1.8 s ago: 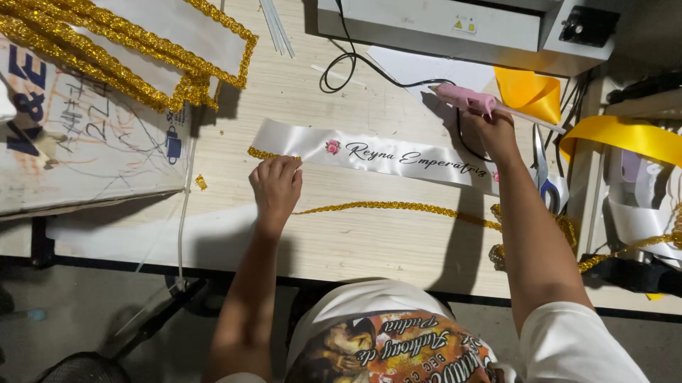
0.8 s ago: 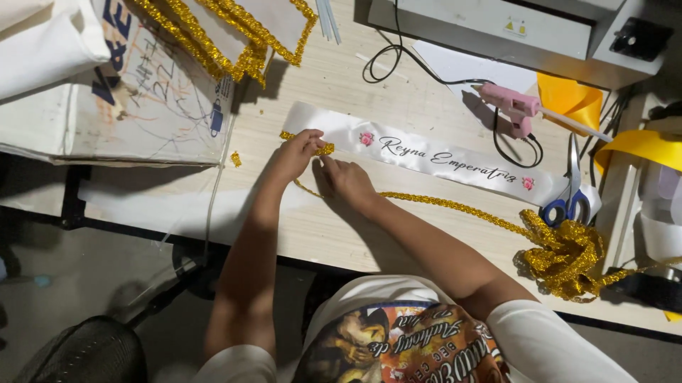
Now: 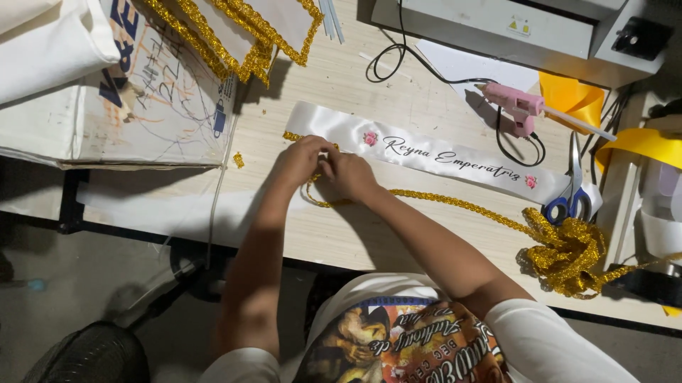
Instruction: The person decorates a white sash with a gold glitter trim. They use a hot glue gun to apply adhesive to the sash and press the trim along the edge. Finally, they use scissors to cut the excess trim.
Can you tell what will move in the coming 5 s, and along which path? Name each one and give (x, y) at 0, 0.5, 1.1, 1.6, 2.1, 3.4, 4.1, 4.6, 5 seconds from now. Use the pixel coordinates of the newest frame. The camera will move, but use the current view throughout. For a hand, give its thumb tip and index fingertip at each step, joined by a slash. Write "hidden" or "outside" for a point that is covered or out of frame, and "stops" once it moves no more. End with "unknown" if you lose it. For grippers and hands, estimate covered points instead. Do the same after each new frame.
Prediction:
long gold glitter trim: (418, 195) (437, 193) (461, 195) (460, 191) (460, 190) (444, 182) stops
left hand: (319, 149)/(332, 151) (331, 156)/(338, 146) (335, 155)/(338, 148) (333, 157)/(345, 144) (333, 162)/(352, 147) (348, 172)/(354, 150) (346, 169)/(344, 144) (350, 171)/(354, 149) (356, 171)/(356, 148)
right hand: (324, 163)/(330, 155) (379, 173)/(376, 170) (409, 164)/(410, 163) (408, 161)/(412, 162) (406, 162)/(412, 160) (386, 181)/(378, 157) (376, 177)/(372, 157) (372, 181)/(369, 158) (380, 185)/(378, 162)

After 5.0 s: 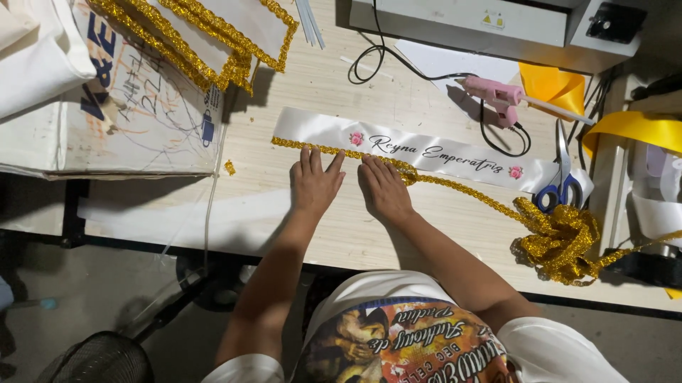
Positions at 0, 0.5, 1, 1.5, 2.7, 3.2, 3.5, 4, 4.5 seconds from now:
white satin sash printed "Reyna Emperatriz": (425, 151) (425, 151) (425, 151) (425, 151) (425, 151) (425, 151) (433, 156) (417, 151) (411, 146)
long gold glitter trim: (429, 179) (429, 179) (427, 177) (433, 177) (437, 183) (439, 184) (437, 180) (452, 184) (452, 185)
left hand: (343, 172)/(341, 150) (341, 173)/(339, 153) (335, 158)/(336, 148) (362, 178)/(358, 160) (352, 181)/(351, 170) (325, 155)/(322, 151) (305, 161)/(304, 150) (285, 145)/(282, 138) (270, 137)/(267, 134)
right hand: (368, 184)/(364, 162) (370, 182)/(368, 163) (365, 179)/(366, 163) (373, 182)/(373, 163) (376, 183)/(377, 166) (380, 185)/(380, 172) (383, 181)/(381, 168) (400, 177)/(403, 169) (400, 179)/(408, 166)

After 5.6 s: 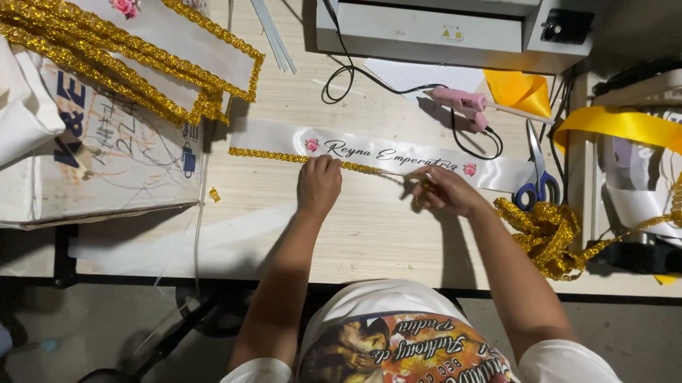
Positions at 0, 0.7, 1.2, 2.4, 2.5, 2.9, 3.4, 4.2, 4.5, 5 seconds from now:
long gold glitter trim: (405, 178) (418, 172) (386, 170) (390, 192) (403, 189) (421, 225) (400, 219) (366, 215) (354, 210) (368, 209)
left hand: (338, 167)/(338, 161) (312, 156)/(308, 149) (376, 174)/(388, 184) (435, 248)/(438, 217) (431, 241)/(429, 228) (326, 219)/(327, 224) (350, 180)/(347, 167) (310, 167)/(311, 162) (311, 160)/(301, 152) (330, 164)/(326, 160)
right hand: (431, 170)/(418, 175) (441, 171)/(438, 169) (399, 186)/(397, 179) (431, 240)/(431, 235) (446, 238)/(446, 234) (545, 245)/(548, 241) (488, 230)/(490, 217) (360, 184)/(352, 169) (356, 184)/(340, 164) (385, 182)/(377, 159)

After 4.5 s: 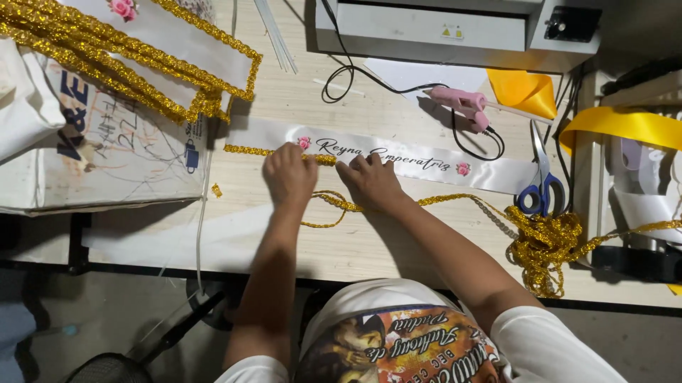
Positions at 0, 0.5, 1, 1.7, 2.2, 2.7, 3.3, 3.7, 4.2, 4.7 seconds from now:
pink hot glue gun: (461, 102) (461, 102) (468, 99) (469, 75) (375, 144) (363, 141) (355, 141) (356, 140) (364, 142) (379, 143)
long gold glitter trim: (352, 207) (367, 207) (381, 209) (382, 208) (378, 209) stops
left hand: (311, 157)/(301, 149) (329, 161)/(326, 157) (333, 166)/(328, 158) (332, 161)/(326, 155) stops
right hand: (355, 182)/(339, 162) (384, 180)/(377, 158) (468, 119)/(481, 104) (465, 102)/(464, 97) (388, 160)/(386, 152) (371, 151)/(373, 148) (364, 150)/(370, 141) (364, 150)/(374, 142) (372, 152)/(380, 145) (386, 152)/(394, 148)

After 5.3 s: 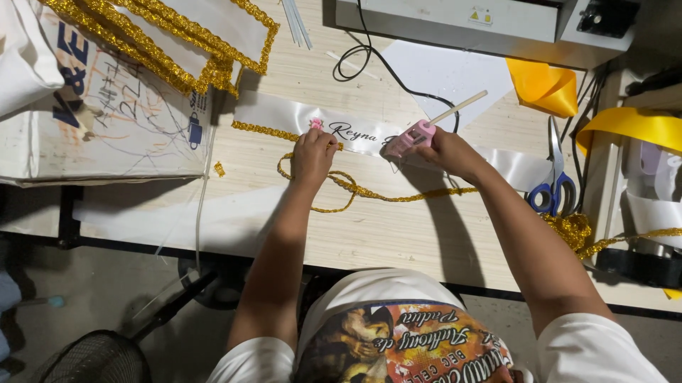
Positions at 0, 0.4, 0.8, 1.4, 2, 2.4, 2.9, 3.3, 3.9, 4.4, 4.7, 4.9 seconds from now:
pink hot glue gun: (411, 138) (423, 140) (431, 143) (467, 156) (512, 98) (516, 103) stops
long gold glitter trim: (383, 198) (382, 197) (380, 198) (383, 198) (385, 198) (382, 194) (359, 190) (365, 195) (380, 186) (396, 193) stops
left hand: (337, 148)/(334, 144) (336, 148)/(333, 143) (335, 147)/(332, 143) (335, 148)/(333, 143) (333, 154)/(330, 143) (294, 163)/(280, 150) (346, 186)/(345, 175) (354, 170)/(352, 171) (339, 163)/(347, 149) (341, 163)/(347, 149) (338, 162)/(351, 148) (338, 162)/(353, 148)
right hand: (415, 149)/(424, 145) (428, 151)/(434, 143) (435, 154)/(441, 148) (465, 172)/(470, 173) (500, 113)/(502, 115) (521, 157)/(527, 154) (374, 171)/(365, 168) (364, 165)/(362, 170) (399, 169)/(394, 180) (418, 171)/(418, 177) (419, 166)/(423, 173) (417, 165)/(422, 173)

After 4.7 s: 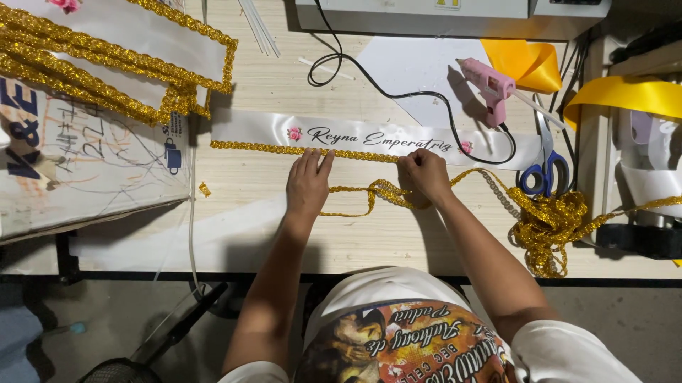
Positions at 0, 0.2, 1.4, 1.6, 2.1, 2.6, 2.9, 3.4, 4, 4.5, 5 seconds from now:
long gold glitter trim: (386, 189) (385, 189) (383, 191) (382, 190) (379, 190) (381, 182) (383, 179) (382, 179) (351, 155) (351, 154) (372, 174)
left hand: (319, 167)/(330, 151) (319, 166)/(331, 151) (315, 169)/(330, 151) (318, 169)/(330, 150) (322, 171)/(333, 149) (315, 160)/(308, 148) (298, 155)/(297, 155) (329, 163)/(328, 151) (328, 165)/(329, 152) (324, 165)/(324, 152) (320, 166)/(321, 153)
right hand: (403, 158)/(408, 165) (400, 157)/(407, 165) (397, 158)/(407, 147) (395, 170)/(392, 152) (388, 178)/(378, 151) (394, 174)/(390, 152) (399, 172)/(392, 152) (396, 166)/(393, 153) (375, 176)/(366, 156) (374, 180)/(363, 159) (388, 181)/(386, 160)

